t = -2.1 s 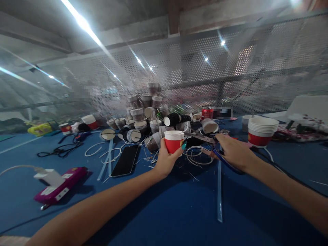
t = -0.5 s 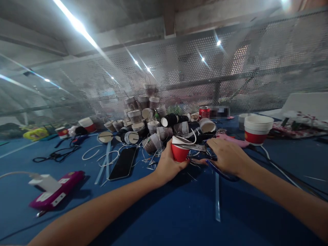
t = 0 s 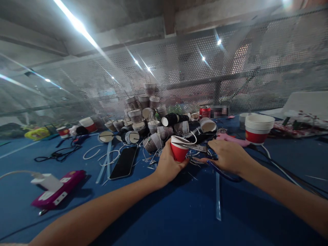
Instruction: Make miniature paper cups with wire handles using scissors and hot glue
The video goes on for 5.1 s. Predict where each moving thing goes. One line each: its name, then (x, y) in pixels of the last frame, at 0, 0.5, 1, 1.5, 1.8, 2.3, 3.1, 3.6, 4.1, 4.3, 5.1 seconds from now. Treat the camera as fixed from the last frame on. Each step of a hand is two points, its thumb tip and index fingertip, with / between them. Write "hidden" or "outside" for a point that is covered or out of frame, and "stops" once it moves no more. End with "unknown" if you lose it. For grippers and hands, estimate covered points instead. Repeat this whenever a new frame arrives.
left hand: (188, 159)/(176, 138) (186, 159)/(174, 137) (185, 157)/(173, 137) (186, 157)/(172, 136) (185, 157)/(172, 136) (184, 157)/(171, 136) (184, 154)/(171, 136) (185, 156)/(175, 142) (184, 155)/(173, 141) (183, 154)/(171, 140) (185, 157)/(175, 139)

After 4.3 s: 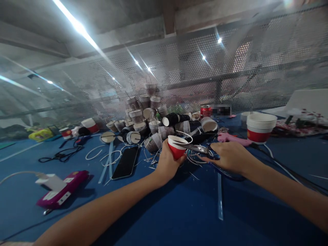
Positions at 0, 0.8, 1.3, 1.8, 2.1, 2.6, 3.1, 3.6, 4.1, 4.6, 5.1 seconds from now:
blue-handled scissors: (207, 152) (207, 152) (206, 152) (206, 151) (207, 151) (209, 150) (215, 147) (208, 151) stops
right hand: (202, 155)/(213, 154) (202, 156)/(212, 153) (202, 156)/(213, 154) (202, 156)/(213, 153) (203, 155)/(212, 151) (207, 154)/(212, 146) (209, 151)/(213, 140) (205, 155)/(210, 147) (205, 155)/(212, 149) (204, 156)/(212, 152) (202, 158)/(211, 153)

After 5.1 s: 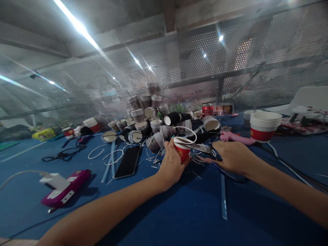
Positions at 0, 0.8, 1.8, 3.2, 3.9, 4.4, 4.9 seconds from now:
red paper cup: (182, 149) (183, 146) (180, 146) (181, 147) (186, 148) (177, 140) (183, 147)
blue-handled scissors: (209, 151) (213, 148) (212, 150) (210, 151) (209, 152) (220, 141) (220, 141)
left hand: (189, 155)/(177, 138) (190, 154)/(176, 135) (187, 153)/(175, 139) (187, 155)/(176, 137) (190, 156)/(181, 138) (185, 149)/(173, 135) unknown
right hand: (205, 157)/(214, 152) (208, 153)/(218, 151) (206, 155)/(215, 151) (206, 157)/(216, 153) (204, 155)/(215, 154) (214, 139)/(220, 144) (214, 138)/(222, 143)

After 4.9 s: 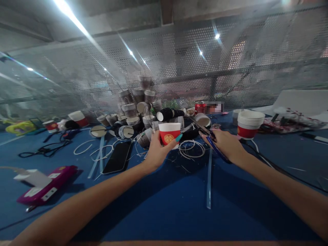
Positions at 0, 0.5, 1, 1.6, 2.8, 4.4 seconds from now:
red paper cup: (173, 143) (178, 149) (178, 149) (178, 149) (178, 148) (169, 162)
blue-handled scissors: (209, 137) (206, 144) (206, 146) (206, 145) (210, 145) (216, 146)
right hand: (204, 135)/(211, 140) (200, 145)/(210, 144) (201, 147)/(210, 144) (201, 146)/(210, 142) (206, 149)/(214, 142) (208, 147)/(219, 151)

